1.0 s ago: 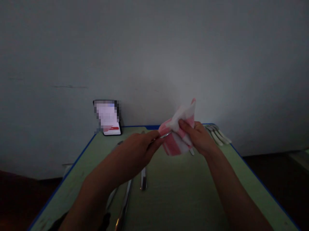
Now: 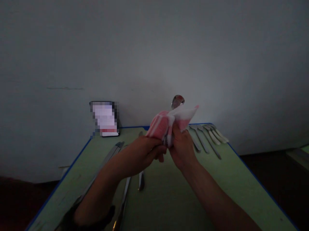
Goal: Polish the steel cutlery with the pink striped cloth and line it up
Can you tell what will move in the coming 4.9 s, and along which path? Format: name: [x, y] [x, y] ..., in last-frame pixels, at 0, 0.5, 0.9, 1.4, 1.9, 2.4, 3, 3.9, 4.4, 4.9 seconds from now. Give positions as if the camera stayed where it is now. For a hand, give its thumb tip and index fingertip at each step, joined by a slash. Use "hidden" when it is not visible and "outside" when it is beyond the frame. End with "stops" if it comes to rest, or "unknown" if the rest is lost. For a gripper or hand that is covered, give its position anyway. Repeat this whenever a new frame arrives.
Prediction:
pink and white striped cloth: [170, 123] [171, 141] [173, 150] [196, 140] [185, 153] [197, 145] [183, 162] [183, 167] [184, 158] [190, 155]
steel spoon: [173, 116] [156, 121] [149, 130] [167, 135] [160, 144] [163, 141] [154, 151] [159, 153] [163, 152] [162, 150]
left hand: [166, 148]/[165, 160] [150, 123]/[155, 125] [158, 128]/[152, 131] [157, 149]/[155, 131] [161, 151]/[163, 138] [154, 149]/[149, 140] [162, 155]/[155, 158] [169, 157]/[156, 166] [163, 150]/[149, 162] [156, 146]/[145, 161]
right hand: [174, 120]/[170, 134] [168, 136]/[168, 142] [163, 144]/[162, 152] [190, 133]/[190, 139] [176, 148]/[176, 151] [191, 141]/[195, 146] [173, 159]/[179, 162] [173, 161]/[183, 164] [176, 154]/[184, 159] [182, 150]/[191, 156]

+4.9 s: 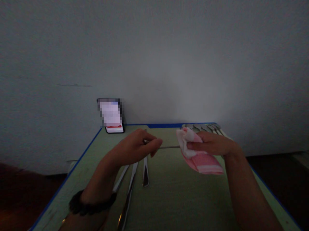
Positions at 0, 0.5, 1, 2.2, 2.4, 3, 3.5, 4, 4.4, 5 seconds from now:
pink and white striped cloth: [196, 153] [192, 155] [190, 154] [181, 148] [187, 141] [187, 148] [192, 145] [185, 150] [168, 158] [168, 158]
steel spoon: [168, 147] [169, 149] [168, 148] [164, 144] [171, 137] [169, 144] [171, 138] [155, 133] [165, 141] [191, 140]
left hand: [162, 142]/[151, 157] [167, 146]/[155, 159] [168, 141]/[157, 158] [168, 134]/[168, 139] [170, 146]/[171, 130] [172, 153]/[173, 141] [161, 147]/[162, 132] [144, 136]/[144, 133] [161, 143]/[159, 142] [165, 149]/[163, 144]
right hand: [188, 148]/[197, 154] [182, 152]/[190, 157] [182, 150]/[188, 156] [172, 141]/[173, 148] [178, 135]/[176, 142] [178, 144]/[181, 149] [182, 141]/[184, 146] [177, 142]/[183, 148] [172, 151]/[166, 145] [192, 133]/[192, 137]

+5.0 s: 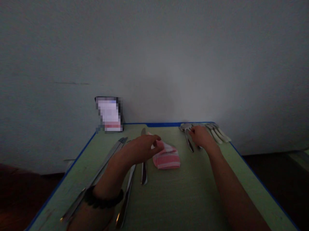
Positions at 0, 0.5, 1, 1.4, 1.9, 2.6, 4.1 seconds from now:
pink and white striped cloth: [167, 157] [167, 157] [167, 157] [167, 157] [167, 157] [167, 157] [175, 139]
steel spoon: [189, 139] [188, 138] [187, 136] [187, 137] [187, 137] [187, 136] [189, 147]
steel table knife: [144, 166] [144, 166] [144, 166] [144, 166] [144, 166] [144, 166] [147, 144]
left hand: [163, 147]/[161, 143] [164, 151]/[163, 147] [164, 152]/[164, 149] [164, 153]/[163, 149] [165, 153]/[165, 150] [163, 152]/[163, 149] [149, 157]/[146, 159]
right hand: [189, 132]/[190, 137] [187, 132]/[189, 136] [186, 133]/[188, 136] [186, 134]/[188, 135] [187, 136]/[189, 136] [185, 134]/[189, 134] [183, 131]/[183, 135]

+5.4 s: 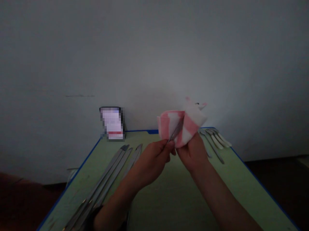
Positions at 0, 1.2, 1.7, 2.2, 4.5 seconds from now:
pink and white striped cloth: [182, 124] hidden [183, 124] [204, 116] hidden
steel table knife: [172, 136] [177, 137] [178, 144] [187, 144] [172, 144]
left hand: [173, 143]/[173, 156] [175, 146]/[171, 163] [180, 153]/[174, 170] [183, 159]/[172, 179] [171, 154]/[166, 166]

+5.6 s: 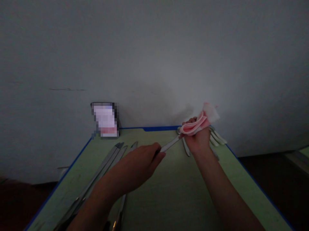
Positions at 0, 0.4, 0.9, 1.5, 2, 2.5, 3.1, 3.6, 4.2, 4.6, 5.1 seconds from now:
pink and white striped cloth: [199, 121] [186, 123] [179, 122] [177, 124] [194, 116] [171, 124] [185, 117] [179, 125] [179, 122] [180, 120] [181, 119]
steel table knife: [174, 141] [171, 141] [170, 137] [170, 136] [173, 134] [167, 131] [173, 133] [171, 137] [169, 134] [171, 138] [174, 134]
left hand: [164, 153]/[159, 161] [166, 151]/[162, 155] [167, 145]/[160, 161] [164, 141]/[156, 162] [161, 145]/[156, 155] [162, 141]/[162, 150] [161, 143]/[157, 157] [165, 147]/[160, 160] [168, 142]/[166, 156] [168, 145]/[161, 160] [166, 142]/[157, 158]
right hand: [198, 116]/[198, 124] [184, 121]/[186, 125] [186, 116]/[181, 116] [179, 122]/[178, 122] [197, 111]/[197, 108] [174, 123]/[168, 123] [194, 118]/[192, 111] [190, 112]/[183, 113] unknown

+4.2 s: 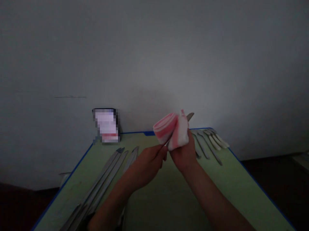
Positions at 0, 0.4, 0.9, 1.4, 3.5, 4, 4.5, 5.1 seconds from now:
pink and white striped cloth: [179, 128] [179, 126] [181, 125] [188, 126] [171, 130] [176, 130] [170, 132] [161, 134]
steel table knife: [169, 140] [171, 144] [173, 140] [170, 138] [168, 147] [167, 148] [171, 141] [166, 138]
left hand: [168, 149]/[165, 162] [168, 151]/[161, 167] [165, 148]/[157, 164] [161, 147]/[159, 147] [164, 158]/[159, 170] [162, 158]/[157, 168] [160, 151]/[160, 152] [161, 150]/[162, 149]

